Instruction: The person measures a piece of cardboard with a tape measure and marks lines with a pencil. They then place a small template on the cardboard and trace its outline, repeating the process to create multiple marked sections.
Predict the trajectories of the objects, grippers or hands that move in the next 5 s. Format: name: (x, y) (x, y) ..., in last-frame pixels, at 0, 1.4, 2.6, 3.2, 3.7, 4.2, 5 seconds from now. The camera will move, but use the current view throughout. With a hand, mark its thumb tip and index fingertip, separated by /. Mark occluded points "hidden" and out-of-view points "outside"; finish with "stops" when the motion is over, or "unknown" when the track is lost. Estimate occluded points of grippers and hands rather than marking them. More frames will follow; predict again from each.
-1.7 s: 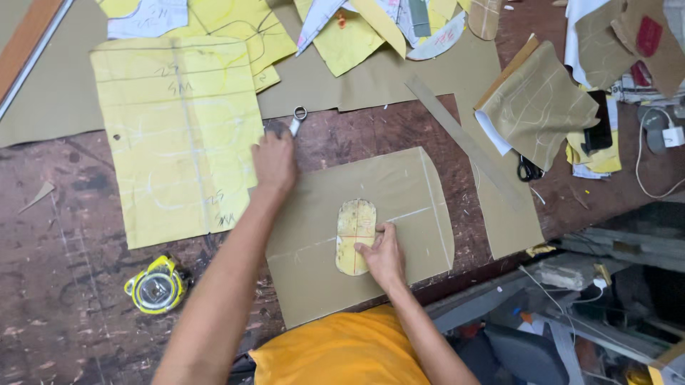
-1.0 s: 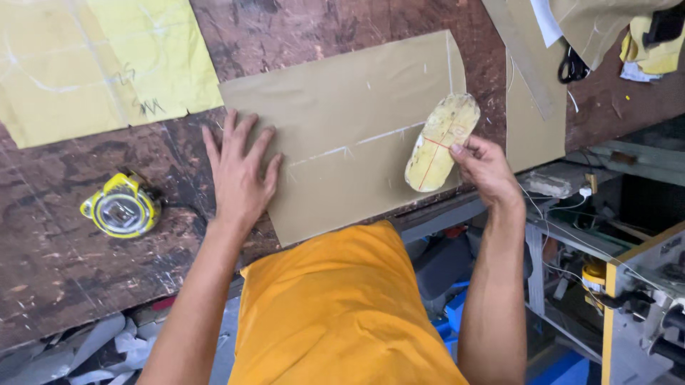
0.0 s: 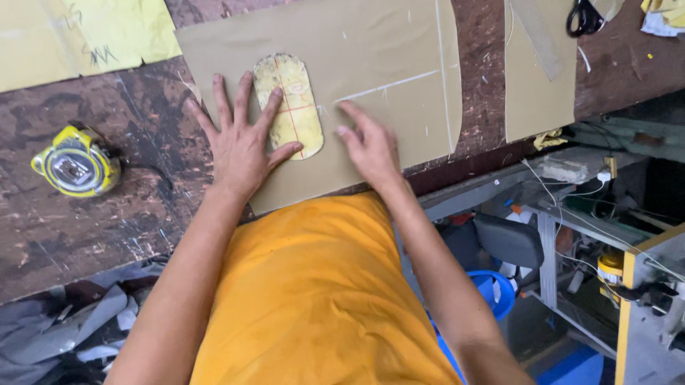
left hand: (301, 149)/(279, 91) (285, 151)/(263, 95) (286, 147)/(262, 86) (289, 150)/(265, 85) (291, 157)/(265, 86) (291, 159)/(265, 89) (282, 158)/(265, 80)
right hand: (343, 133)/(347, 106) (345, 141)/(350, 118) (320, 154)/(327, 121) (325, 150)/(328, 123) (324, 150)/(322, 116) (314, 156)/(321, 118) (350, 117)/(338, 106)

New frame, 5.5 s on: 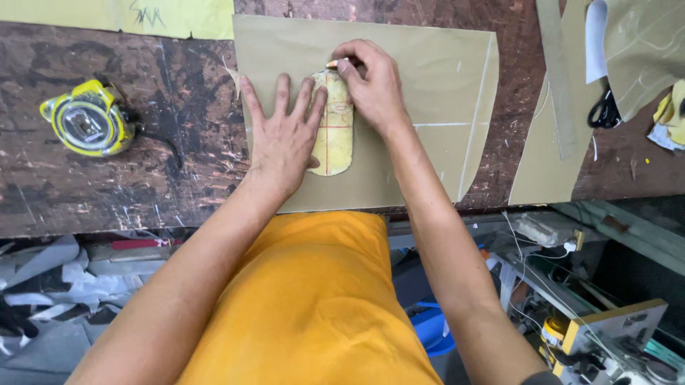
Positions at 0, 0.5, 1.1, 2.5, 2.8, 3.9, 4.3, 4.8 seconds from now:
short white pencil: (336, 64) (336, 64) (338, 63) hidden (333, 183) (395, 196) hidden hidden
left hand: (310, 164)/(321, 83) (310, 163)/(322, 84) (311, 161)/(326, 81) (314, 168)/(322, 79) (315, 168)/(323, 79) (271, 129)/(280, 101) (318, 115)/(302, 75) (315, 112)/(302, 72)
right hand: (341, 61)/(338, 53) (333, 66)/(336, 57) (335, 64)/(341, 61) (333, 194)/(333, 192) (334, 184)/(335, 180) (400, 184)/(397, 168) (362, 193)/(364, 153) (338, 180)/(357, 148)

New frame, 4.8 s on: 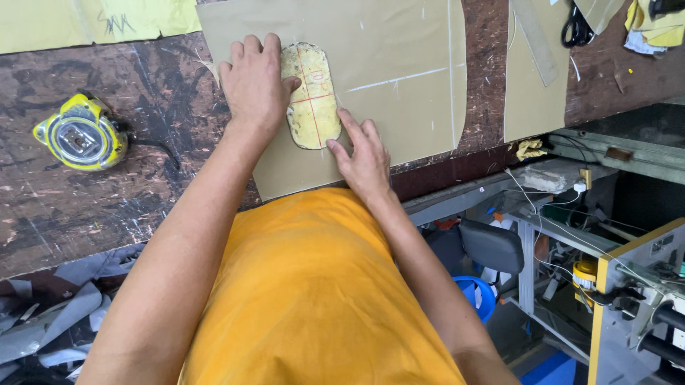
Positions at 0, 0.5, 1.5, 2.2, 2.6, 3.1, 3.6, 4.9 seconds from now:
small yellow oval template: (310, 96) (309, 96) (365, 81) (385, 61) (386, 60) (389, 62) (389, 59) (404, 56)
left hand: (294, 85)/(273, 47) (275, 59)/(267, 51) (337, 40)/(330, 40) (353, 26)/(345, 27) (354, 26)/(345, 28) (356, 31)/(346, 30) (357, 29)/(347, 29) (376, 107)/(378, 23)
right hand: (330, 146)/(342, 109) (329, 144)/(341, 107) (391, 127)/(407, 106) (393, 113)/(412, 79) (397, 113)/(412, 83) (399, 112)/(413, 84) (399, 111)/(413, 82) (403, 101)/(423, 81)

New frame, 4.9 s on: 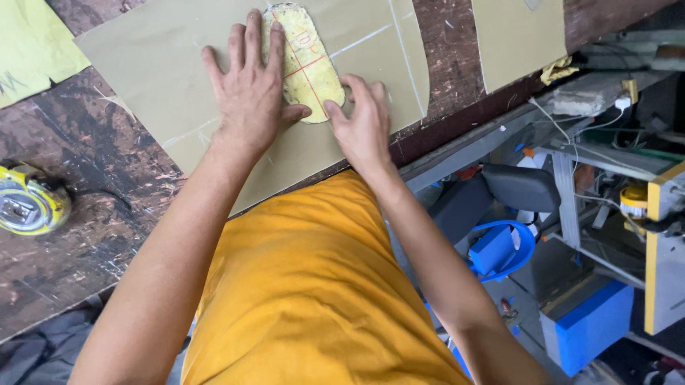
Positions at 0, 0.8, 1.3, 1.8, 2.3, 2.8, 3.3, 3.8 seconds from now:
small yellow oval template: (304, 64) (373, 29) (375, 30) (376, 29) (373, 28) (379, 46) (195, 94) (41, 163)
left hand: (304, 118)/(271, 26) (358, 80)/outside (360, 79)/outside (358, 78)/(354, 6) (366, 104)/(359, 26) (370, 70)/(335, 6) (113, 79)/(95, 55) (205, 91)/(192, 51)
right hand: (330, 107)/(345, 79) (392, 62)/(400, 62) (390, 69)/(398, 67) (394, 67)/(402, 61) (395, 66)/(387, 30) (391, 63)/(397, 15) (474, 15)/outside (474, 57)/(485, 43)

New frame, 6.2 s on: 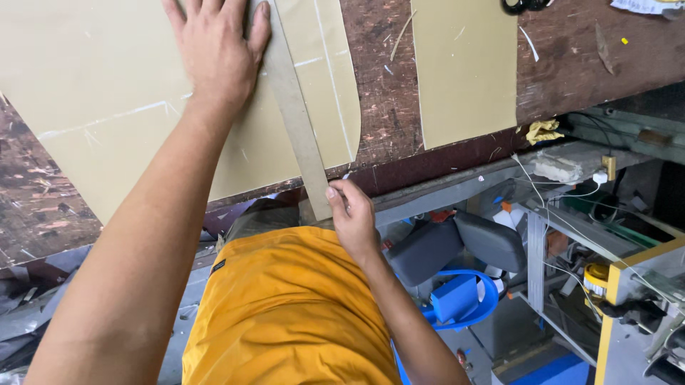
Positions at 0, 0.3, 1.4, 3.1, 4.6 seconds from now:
tan sheet with white lines: (177, 91) (177, 91) (177, 91) (177, 91) (218, 54)
long metal ruler: (287, 91) (286, 84) (287, 88) (290, 93) (253, 70)
short white pencil: (346, 176) hidden hidden (339, 188) (317, 199)
left hand: (253, 15)/outside (250, 11)/outside (251, 11)/outside (294, 89)/outside (173, 20)/outside
right hand: (330, 190)/(329, 189) (330, 190)/(330, 188) (340, 185)/(340, 180) (348, 190)/(343, 183) (284, 208)/(309, 180)

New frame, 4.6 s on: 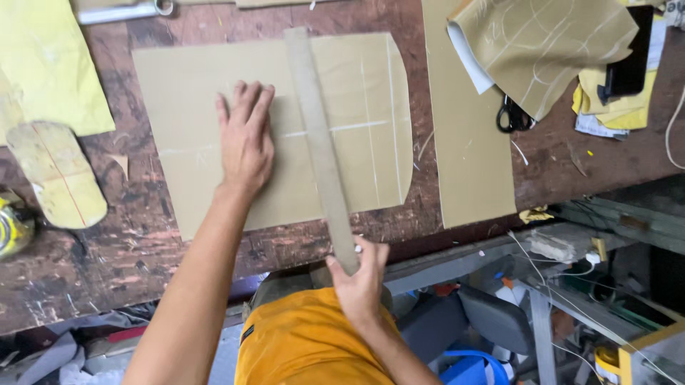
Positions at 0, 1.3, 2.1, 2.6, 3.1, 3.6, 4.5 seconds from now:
long metal ruler: (320, 148) (301, 141) (304, 140) (301, 140) (301, 140) (301, 139) (298, 145)
short white pencil: (358, 248) (342, 234) (342, 235) (312, 100) hidden hidden (345, 229)
left hand: (265, 112)/(268, 80) (287, 103)/(282, 72) (292, 106)/(288, 76) (291, 110)/(285, 79) (292, 110)/(285, 76) (291, 111)/(284, 80) (227, 115)/(232, 76)
right hand: (328, 254)/(352, 232) (312, 259)/(333, 232) (313, 259)/(335, 232) (315, 106)/(316, 87) unknown

